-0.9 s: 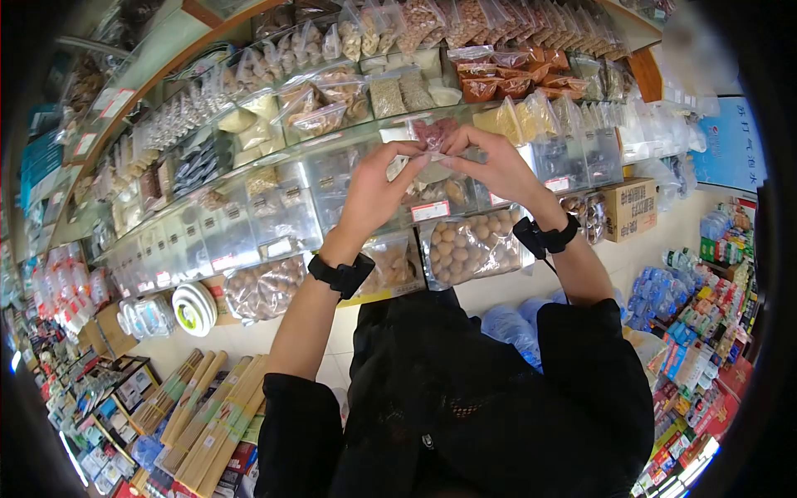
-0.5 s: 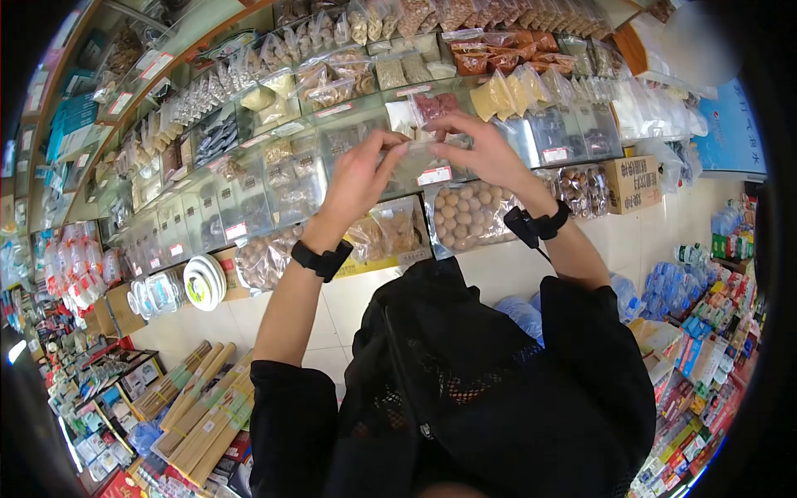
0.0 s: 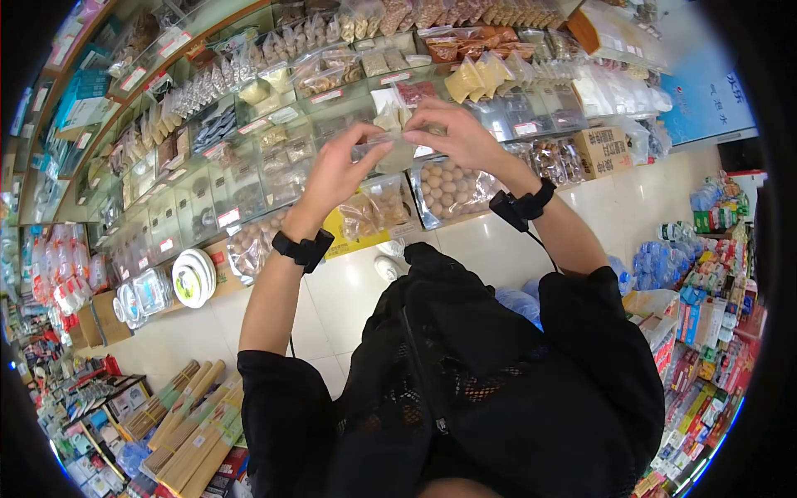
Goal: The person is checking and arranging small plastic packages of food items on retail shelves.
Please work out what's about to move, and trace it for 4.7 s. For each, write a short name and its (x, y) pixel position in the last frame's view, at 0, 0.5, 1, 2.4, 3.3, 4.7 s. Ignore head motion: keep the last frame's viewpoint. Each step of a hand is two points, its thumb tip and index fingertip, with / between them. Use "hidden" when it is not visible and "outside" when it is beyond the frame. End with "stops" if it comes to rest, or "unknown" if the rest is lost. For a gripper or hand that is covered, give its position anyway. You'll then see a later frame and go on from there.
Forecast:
small clear bag of beige powder: (394, 151) (475, 159) (556, 154) (457, 77) (362, 62) (460, 75)
left hand: (386, 144)/(381, 137) (472, 152)/(468, 143) (550, 148)/(542, 141) (451, 81)/(445, 75) (353, 62)/(346, 65) (405, 72)/(409, 77)
right hand: (412, 138)/(414, 133) (489, 156)/(489, 144) (564, 150)/(564, 141) (472, 74)/(475, 72) (421, 66)/(421, 69) (477, 77)/(473, 76)

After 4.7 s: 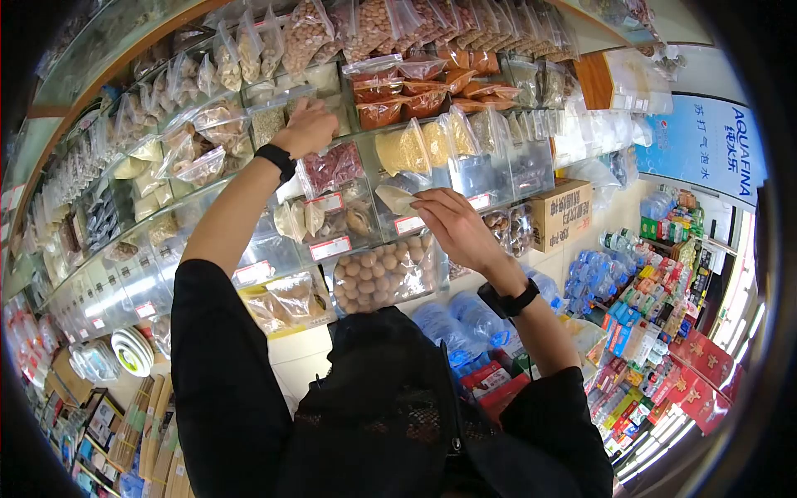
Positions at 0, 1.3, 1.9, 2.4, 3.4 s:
small clear bag of beige powder: (398, 199) (428, 225) (432, 242) (398, 254) (352, 221)
left hand: (323, 133)/(329, 137) (345, 121)/(327, 109) (327, 121)/(319, 124) (301, 227)/(271, 197) (356, 240)/(338, 210)
right hand: (425, 211)/(421, 201) (426, 227)/(422, 217) (428, 239)/(425, 229) (388, 261)/(385, 241) (348, 227)/(372, 203)

